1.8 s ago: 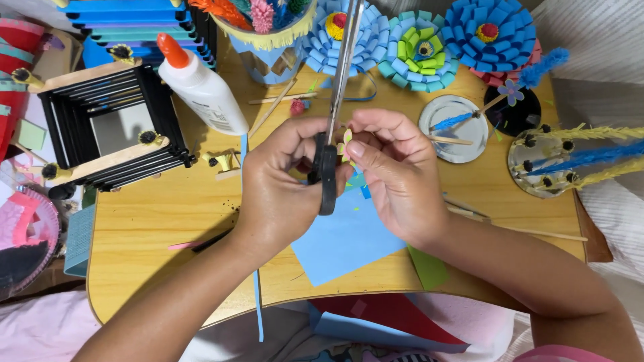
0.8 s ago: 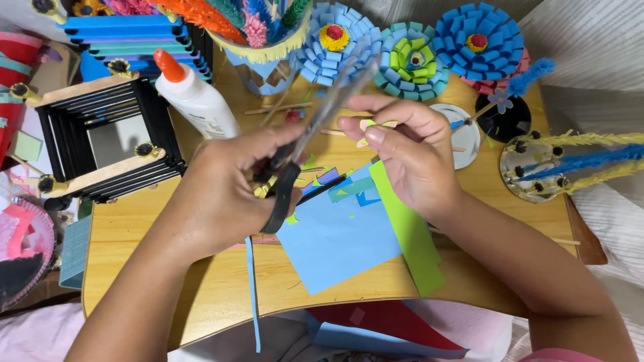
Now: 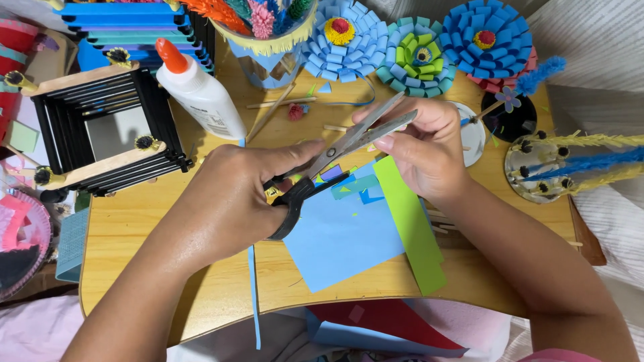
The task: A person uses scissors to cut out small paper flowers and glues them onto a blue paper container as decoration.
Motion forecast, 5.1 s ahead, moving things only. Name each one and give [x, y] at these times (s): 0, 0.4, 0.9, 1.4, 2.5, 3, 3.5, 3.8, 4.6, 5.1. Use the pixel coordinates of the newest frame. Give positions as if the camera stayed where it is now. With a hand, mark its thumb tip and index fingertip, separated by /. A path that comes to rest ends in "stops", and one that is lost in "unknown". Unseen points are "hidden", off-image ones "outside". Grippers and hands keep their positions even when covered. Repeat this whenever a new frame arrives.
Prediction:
black-handled scissors: [328, 156] [327, 157] [328, 157] [328, 143] [335, 149] [335, 149] [335, 149] [336, 147] [316, 127] [322, 167]
small pink and green paper flower cutout: [378, 141] [379, 143] [379, 143] [384, 123] [383, 130] [383, 130] [383, 130] [384, 128] [393, 90] [404, 85]
left hand: [267, 209]/[327, 142] [266, 210]/[328, 143] [267, 205]/[327, 148] [294, 199]/[323, 130] [287, 203]/[332, 134] [287, 202]/[332, 134] [289, 202]/[332, 135] [309, 195]/[335, 135] [318, 187]/[317, 127] [267, 215]/[307, 164]
right hand: [379, 140]/[372, 128] [379, 143]/[374, 130] [377, 144]/[373, 132] [388, 123]/[388, 117] [384, 128]/[380, 116] [384, 128]/[382, 118] [383, 129]/[381, 113] [384, 129]/[384, 122] [398, 94]/[397, 88] [402, 88]/[406, 75]

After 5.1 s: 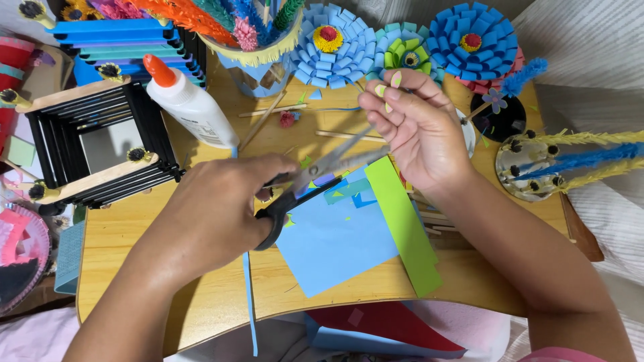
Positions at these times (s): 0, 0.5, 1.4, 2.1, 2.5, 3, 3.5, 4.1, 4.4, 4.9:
black-handled scissors: [312, 173] [324, 222] [333, 227] [331, 221] stops
small pink and green paper flower cutout: [389, 90] [375, 103] [360, 114] [327, 149] [316, 146] [318, 148] [300, 135] [300, 136] [309, 142] [313, 146]
left hand: [258, 222]/[297, 171] [275, 227]/[308, 214] [271, 240]/[311, 218] [316, 170]/[314, 161] [310, 158]/[310, 156] [311, 160]/[310, 155] [291, 146]/[297, 140] [289, 144]/[295, 136] [297, 150]/[304, 140] [304, 160]/[308, 153]
right hand: [388, 94]/[391, 81] [437, 60]/[365, 72] [364, 110]/[351, 85] [331, 158]/[327, 99] [341, 136]/[330, 103] [330, 153]/[328, 149] [341, 120]/[332, 103] [316, 142]/[307, 129] [317, 146]/[316, 142] [318, 150]/[320, 148]

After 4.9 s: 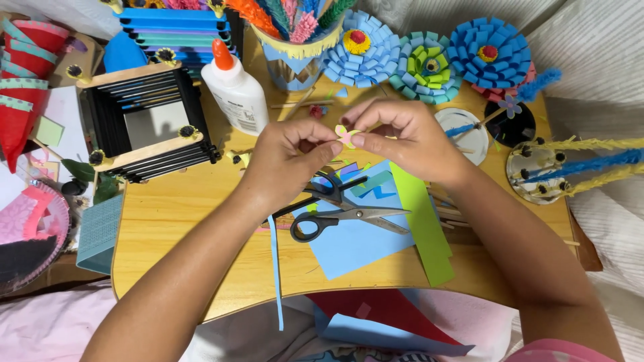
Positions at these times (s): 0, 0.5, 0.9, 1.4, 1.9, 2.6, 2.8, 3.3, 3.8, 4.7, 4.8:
small pink and green paper flower cutout: [347, 137] [344, 134] [342, 133] [332, 117] [343, 140] [337, 133] [339, 133] [340, 129] [345, 128] [358, 67] [360, 69]
blue paper-covered cup with yellow fringe, filled with craft stems: [298, 55] [298, 55] [298, 55] [295, 54] [296, 54] [299, 54] [300, 54] [302, 55] [362, 11] [358, 13] [355, 12]
left hand: [338, 148]/[342, 142] [338, 141]/[339, 144] [335, 139]/[336, 143] [323, 126]/[330, 124] [335, 143]/[335, 147] [331, 138]/[330, 141] [331, 138]/[332, 140] [330, 134]/[332, 137] [333, 133]/[337, 123] [346, 86]/[343, 75] [349, 85]/[348, 78]
right hand: [352, 141]/[354, 138] [355, 84]/[358, 56] [338, 70]/[327, 36] [320, 50]/[353, 58] [328, 58]/[318, 34] [294, 101]/[334, 4] [289, 87]/[345, 9] [283, 79]/[305, 12] [343, 50]/outside [366, 64]/outside [382, 57]/outside

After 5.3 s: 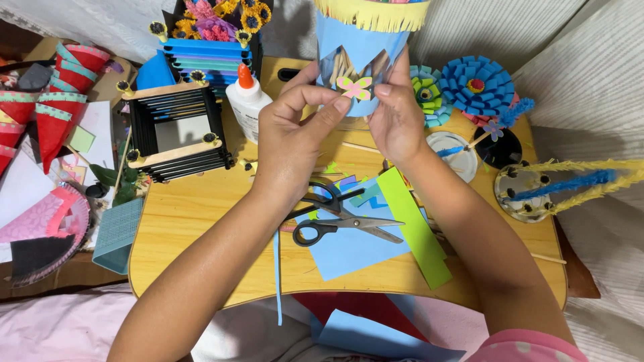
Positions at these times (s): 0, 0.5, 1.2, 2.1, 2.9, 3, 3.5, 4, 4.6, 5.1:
small pink and green paper flower cutout: [354, 88] [351, 87] [353, 90] [351, 92] [350, 94] [348, 96] [341, 92] [333, 83] [331, 75] [327, 87]
blue paper-covered cup with yellow fringe, filled with craft stems: [362, 53] [360, 58] [360, 65] [359, 67] [357, 68] [356, 69] [354, 68] [356, 58] [357, 53] [344, 59]
left hand: [346, 102]/[342, 98] [342, 101]/[336, 99] [343, 100]/[336, 105] [340, 99]/[332, 108] [337, 98]/[325, 112] [338, 98]/[323, 111] [330, 96]/[311, 96] [323, 95]/[314, 96] [317, 95]/[309, 84] [304, 88]/[303, 69]
right hand: [378, 87]/[379, 25] [376, 91]/[376, 28] [364, 98]/[379, 34] [362, 98]/[375, 36] [387, 90]/[379, 33] [381, 97]/[378, 34] [352, 114]/[373, 38] [341, 110]/[389, 28] [341, 106]/[406, 31] [342, 116]/[383, 27]

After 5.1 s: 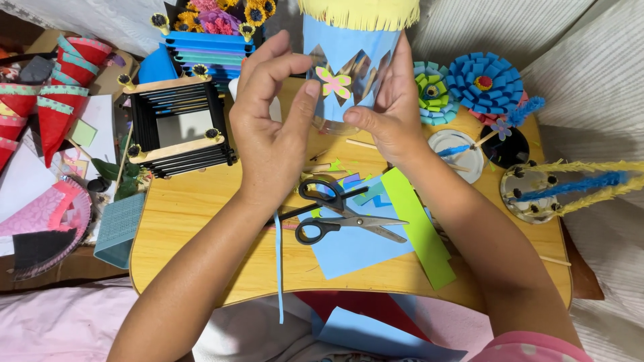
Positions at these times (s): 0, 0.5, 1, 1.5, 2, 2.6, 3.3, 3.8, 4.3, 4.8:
small pink and green paper flower cutout: [333, 82] [330, 91] hidden hidden hidden [342, 109] [336, 69] [337, 74] [339, 75] [341, 78]
blue paper-covered cup with yellow fringe, filled with craft stems: [351, 54] [344, 61] [347, 58] [367, 52] [372, 48] [363, 51] [354, 54] stops
left hand: [310, 83]/[310, 64] [314, 83]/[310, 79] [302, 79]/[301, 72] [285, 168]/[301, 175] [290, 163]/[299, 171] [338, 114]/[332, 112] [315, 58]/[336, 59] [320, 64]/[332, 74] [325, 62]/[332, 73] [318, 65]/[331, 76]
right hand: [348, 113]/[392, 22] [343, 119]/[384, 24] [343, 115]/[394, 24] [367, 94]/[407, 8] [367, 93]/[411, 8] [357, 105]/[406, 16] [352, 106]/[397, 20] stops

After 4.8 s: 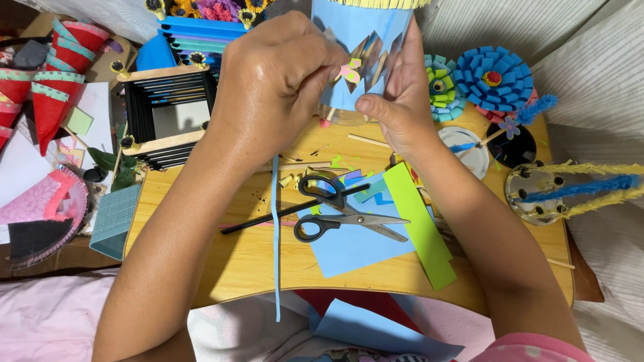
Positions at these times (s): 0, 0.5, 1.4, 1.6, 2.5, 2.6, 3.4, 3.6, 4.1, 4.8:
left hand: [324, 56]/[338, 68] [329, 58]/[341, 69] [326, 55]/[343, 62] [329, 55]/[343, 63] [325, 52]/[334, 41] [322, 54]/[327, 43] [326, 71]/[333, 67] [327, 74]/[335, 64] [329, 73]/[332, 70] [330, 76]/[319, 84]
right hand: [358, 103]/[403, 8] [359, 102]/[403, 8] [359, 103]/[403, 8] [359, 103]/[403, 8] [361, 102]/[399, 8] [361, 99]/[397, 8] [372, 104]/[383, 19] [369, 105]/[376, 21] [367, 107]/[376, 22] [356, 108]/[386, 11]

